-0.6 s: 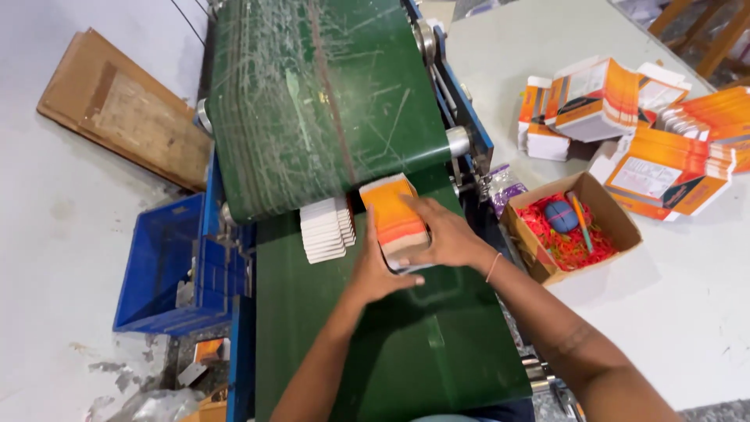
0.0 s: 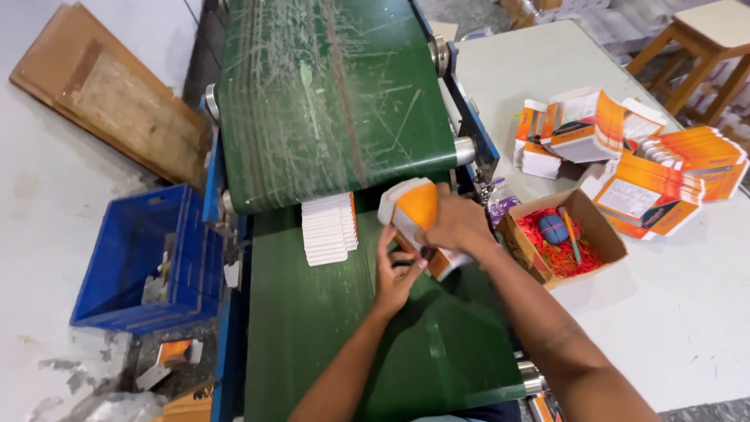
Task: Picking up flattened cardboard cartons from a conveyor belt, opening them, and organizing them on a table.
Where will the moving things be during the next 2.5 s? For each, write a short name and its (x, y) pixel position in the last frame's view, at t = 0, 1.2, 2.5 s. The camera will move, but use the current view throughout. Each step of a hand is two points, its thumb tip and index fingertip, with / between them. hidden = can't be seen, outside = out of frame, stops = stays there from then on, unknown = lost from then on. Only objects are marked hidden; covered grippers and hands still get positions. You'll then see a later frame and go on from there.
stack of orange and white flattened cartons: (420, 225) (516, 362) (455, 346)
left hand: (425, 265)/(389, 228) (564, 254)/(575, 249) (425, 344)/(431, 339)
right hand: (420, 237)/(444, 198) (570, 382)/(515, 335) (493, 346)/(447, 321)

